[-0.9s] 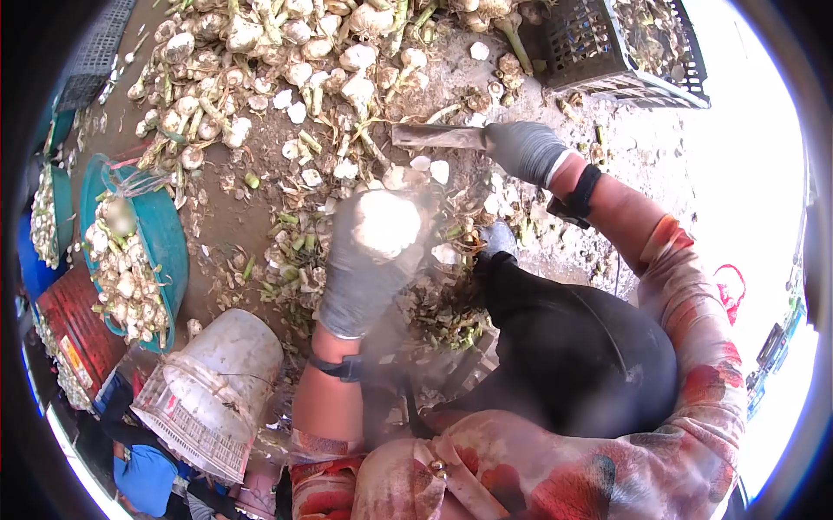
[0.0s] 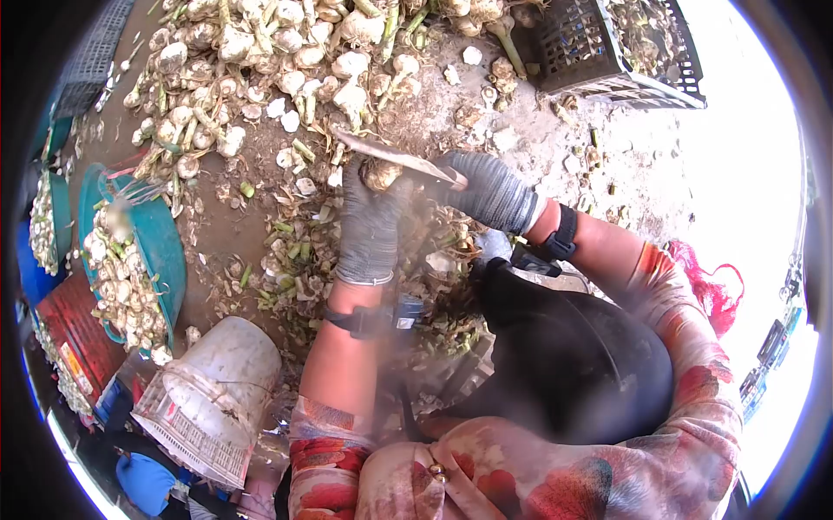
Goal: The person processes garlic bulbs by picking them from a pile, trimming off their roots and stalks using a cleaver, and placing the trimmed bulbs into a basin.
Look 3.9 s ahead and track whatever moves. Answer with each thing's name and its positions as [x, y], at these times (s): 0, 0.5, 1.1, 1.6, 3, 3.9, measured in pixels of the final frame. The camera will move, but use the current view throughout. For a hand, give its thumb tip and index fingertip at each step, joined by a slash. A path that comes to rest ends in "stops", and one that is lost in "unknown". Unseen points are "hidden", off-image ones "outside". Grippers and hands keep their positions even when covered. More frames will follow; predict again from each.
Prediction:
metal cleaver: [397, 157] [385, 224] [445, 158] [375, 184] [397, 222] [400, 117]
large garlic bulb: [380, 172] [380, 189] [389, 218] [406, 215] [358, 212] [399, 203]
left hand: [409, 180]/[379, 149] [398, 210]/[409, 194] [431, 224]/[397, 191] [389, 197]/[394, 177] [393, 237]/[358, 201] [435, 217]/[397, 170]
right hand: [432, 194]/[430, 184] [459, 210]/[447, 196] [474, 185]/[476, 167] [420, 224]/[412, 189] [457, 210]/[455, 197] [414, 179]/[428, 195]

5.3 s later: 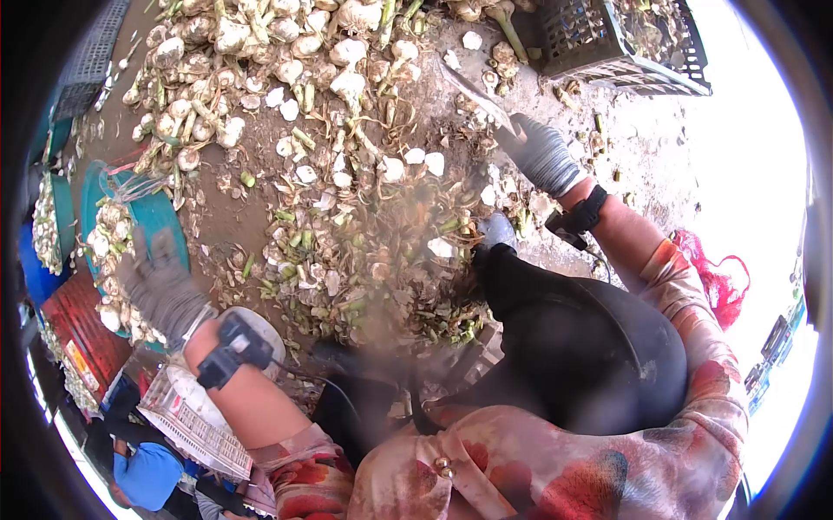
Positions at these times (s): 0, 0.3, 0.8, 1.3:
metal cleaver: [476, 96] [436, 156] [401, 223] [422, 103]
small garlic bulb: hidden hidden [401, 182] [429, 184]
left hand: [136, 263]/[140, 236] [383, 167]/[392, 137] [421, 211]/[415, 176] [448, 195]/[406, 151]
right hand: [497, 137]/[508, 127] [475, 180]/[483, 165] [465, 212]/[451, 193] [433, 180]/[429, 181]

